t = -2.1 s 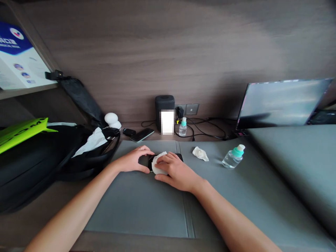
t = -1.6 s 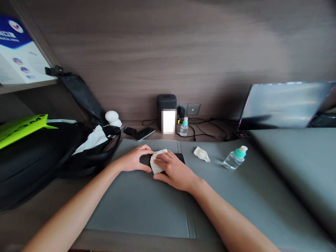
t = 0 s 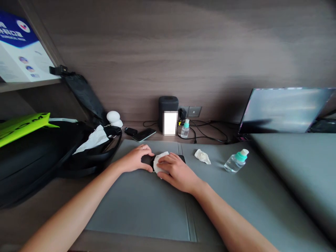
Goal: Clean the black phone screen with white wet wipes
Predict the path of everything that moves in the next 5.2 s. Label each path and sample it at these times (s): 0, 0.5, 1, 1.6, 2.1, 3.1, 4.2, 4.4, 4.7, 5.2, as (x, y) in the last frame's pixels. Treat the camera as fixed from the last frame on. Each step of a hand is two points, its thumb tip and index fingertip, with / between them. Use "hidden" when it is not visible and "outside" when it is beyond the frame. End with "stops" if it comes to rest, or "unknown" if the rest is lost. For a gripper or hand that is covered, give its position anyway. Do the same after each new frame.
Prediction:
white wet wipe: (160, 162) (163, 162) (160, 162) (163, 163) (159, 160) (160, 163) (167, 160) (165, 159) (176, 159) (173, 161)
right hand: (159, 173)/(156, 168) (161, 169)/(159, 168) (160, 174)/(157, 169) (158, 170)/(158, 167) (154, 177)/(154, 166) (152, 184)/(150, 161) (155, 183)/(158, 158) (155, 179)/(158, 156) (161, 180)/(165, 155) (160, 186)/(162, 157)

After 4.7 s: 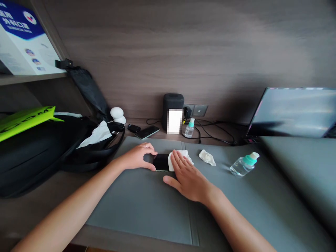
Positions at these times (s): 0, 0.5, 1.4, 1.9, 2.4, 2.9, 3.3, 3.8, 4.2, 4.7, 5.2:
white wet wipe: (180, 159) (176, 161) (166, 163) (168, 160) (164, 158) (165, 158) (164, 162) (173, 159) (180, 159) (182, 159) (175, 161)
left hand: (155, 169)/(159, 155) (155, 169)/(159, 155) (155, 169)/(158, 155) (155, 168)/(158, 155) (155, 169)/(157, 157) (156, 158)/(157, 157) (154, 149)/(160, 144) (156, 165)/(161, 154) (155, 170)/(161, 154) stops
right hand: (164, 179)/(168, 154) (162, 185)/(165, 156) (153, 195)/(159, 159) (148, 185)/(157, 156) (148, 186)/(156, 155) (149, 188)/(155, 156) (150, 195)/(154, 158) (158, 185)/(164, 155) (162, 183)/(171, 155) (165, 182)/(173, 155) (160, 188)/(165, 158)

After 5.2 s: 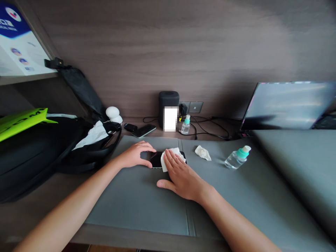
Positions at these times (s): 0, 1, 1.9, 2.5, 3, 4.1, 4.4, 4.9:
white wet wipe: (172, 157) (172, 156) (172, 154) (165, 154) (164, 158) (204, 168) (210, 175) (210, 175)
left hand: (153, 166)/(157, 152) (151, 164)/(154, 151) (152, 165)/(155, 151) (152, 166)/(157, 148) (152, 166)/(157, 149) (154, 167)/(159, 148) (153, 169)/(157, 139) (153, 168)/(158, 140)
right hand: (157, 185)/(163, 155) (158, 179)/(162, 153) (155, 177)/(160, 151) (151, 182)/(157, 153) (152, 185)/(155, 155) (177, 174)/(174, 154) (149, 155)/(151, 152) (146, 156)/(150, 152)

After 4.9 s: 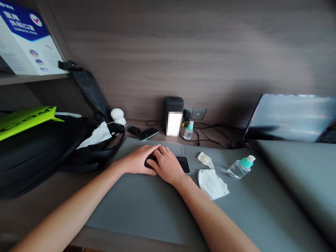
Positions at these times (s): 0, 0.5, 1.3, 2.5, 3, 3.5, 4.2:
white wet wipe: (212, 183) (212, 183) (212, 183) (212, 183) (212, 183) (211, 184) (217, 177)
left hand: (154, 173)/(161, 145) (154, 172)/(160, 145) (154, 171)/(160, 146) (149, 144)/(154, 142) (155, 151)/(153, 142) (159, 164)/(158, 156) (158, 177)/(163, 156)
right hand: (148, 160)/(152, 156) (147, 160)/(152, 154) (146, 160)/(152, 154) (151, 156)/(154, 142) (153, 156)/(156, 146) (210, 186)/(213, 173) (215, 176)/(214, 173)

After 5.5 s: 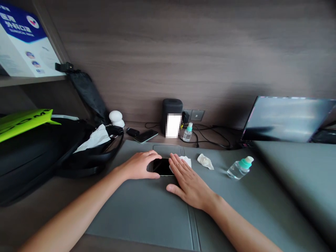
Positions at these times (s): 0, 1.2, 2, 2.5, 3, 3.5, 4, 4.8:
white wet wipe: (184, 163) (175, 165) (160, 169) (183, 169) (177, 164) (157, 168) (182, 170) (164, 171)
left hand: (159, 175)/(163, 158) (162, 174)/(163, 157) (155, 158)/(160, 153) (160, 175)/(160, 159) (160, 171)/(160, 157) (156, 154)/(158, 158) (158, 158)/(154, 165) (157, 156)/(158, 161)
right hand: (168, 187)/(168, 159) (166, 194)/(166, 161) (148, 200)/(152, 164) (175, 193)/(175, 162) (160, 188)/(170, 159) (142, 201)/(150, 163) (172, 196)/(174, 162) (153, 205)/(157, 167)

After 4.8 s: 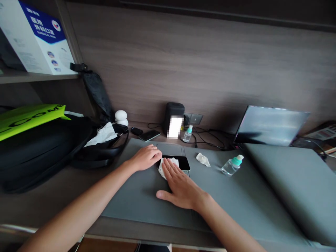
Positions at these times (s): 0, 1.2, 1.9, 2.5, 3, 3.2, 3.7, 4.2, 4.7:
white wet wipe: (168, 167) (177, 169) (165, 169) (174, 164) (168, 173) (187, 185) (203, 183) stops
left hand: (161, 154)/(161, 159) (161, 155)/(161, 159) (161, 155)/(164, 154) (162, 155)/(163, 156) (161, 154)/(163, 155) (160, 150)/(162, 151) (157, 149)/(157, 146) (155, 146)/(158, 143) (159, 152)/(161, 138)
right hand: (159, 196)/(161, 163) (166, 196)/(168, 165) (153, 198)/(158, 164) (163, 188)/(166, 160) (172, 187)/(159, 176) (196, 191)/(182, 178) (189, 161)/(188, 150) (185, 151)/(182, 146) (189, 152)/(187, 145)

